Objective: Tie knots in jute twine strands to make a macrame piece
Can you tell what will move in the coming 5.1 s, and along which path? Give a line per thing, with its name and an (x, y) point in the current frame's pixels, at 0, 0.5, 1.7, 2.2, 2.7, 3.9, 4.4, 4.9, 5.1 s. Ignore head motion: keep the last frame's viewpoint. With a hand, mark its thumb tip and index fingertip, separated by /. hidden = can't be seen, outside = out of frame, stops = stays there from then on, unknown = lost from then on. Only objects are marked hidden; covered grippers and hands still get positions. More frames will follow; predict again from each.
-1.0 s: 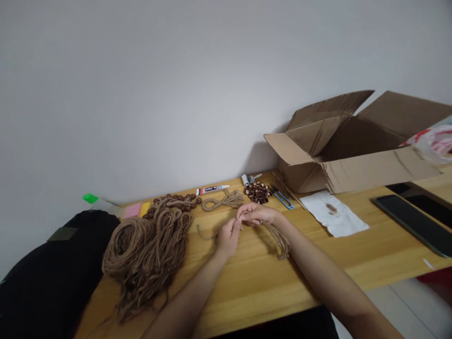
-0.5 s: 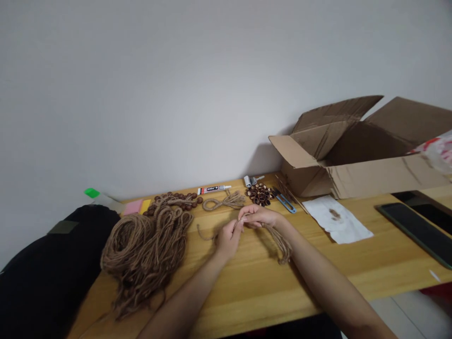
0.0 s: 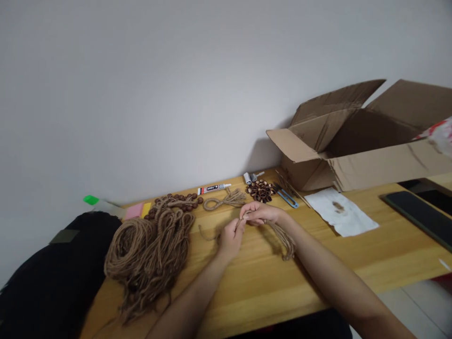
knotted jute twine bundle with long strands: (270, 224) (269, 223) (268, 223) (264, 224) (264, 222) hidden (259, 221) stops
left hand: (244, 220)/(241, 233) (244, 220)/(242, 233) (246, 221)/(241, 234) (246, 221)/(242, 235) (246, 220)/(245, 233) (220, 202)/(220, 199) (245, 218)/(246, 229) stops

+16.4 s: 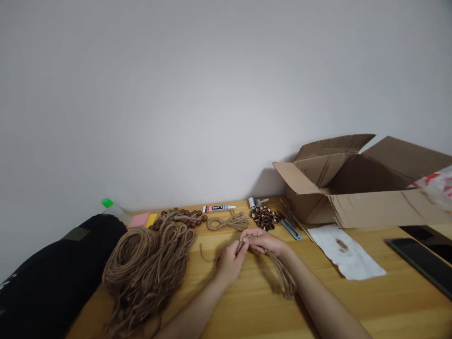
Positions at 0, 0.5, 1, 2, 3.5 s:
left hand: (247, 243)/(243, 255) (247, 243)/(243, 255) (247, 243)/(244, 254) (244, 243)/(242, 253) (241, 246)/(244, 242)

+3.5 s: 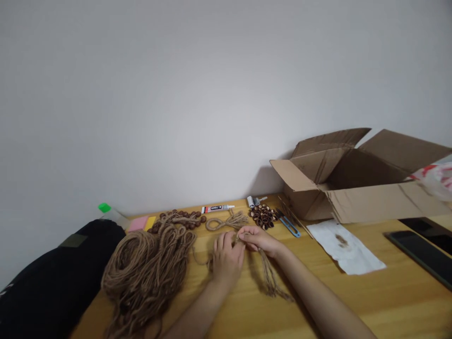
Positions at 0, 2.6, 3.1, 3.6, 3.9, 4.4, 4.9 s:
knotted jute twine bundle with long strands: (260, 250) (259, 257) (259, 256) (270, 296) (260, 254) stops
right hand: (238, 236)/(239, 238) (238, 253)/(240, 252) (237, 252)/(240, 251) (238, 242)/(246, 246) (236, 249)/(240, 249) (237, 246)/(240, 246) (238, 244)/(240, 244)

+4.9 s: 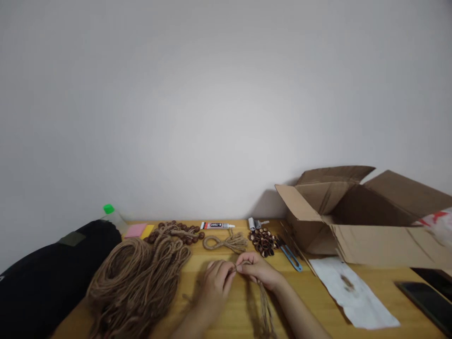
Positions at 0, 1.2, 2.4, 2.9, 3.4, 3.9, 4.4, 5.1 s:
left hand: (229, 271)/(234, 273) (214, 265)/(224, 262) (197, 255)/(207, 250) (227, 273)/(233, 271) (232, 275)/(237, 269) (232, 273)/(234, 275) (231, 271)/(232, 277) (231, 272)/(238, 266)
right hand: (235, 268)/(237, 270) (237, 268)/(238, 268) (241, 266)/(241, 266) (239, 266)/(240, 266) (237, 269)/(238, 269) (235, 277)/(235, 277) (234, 279)/(236, 278) (236, 272)/(237, 273)

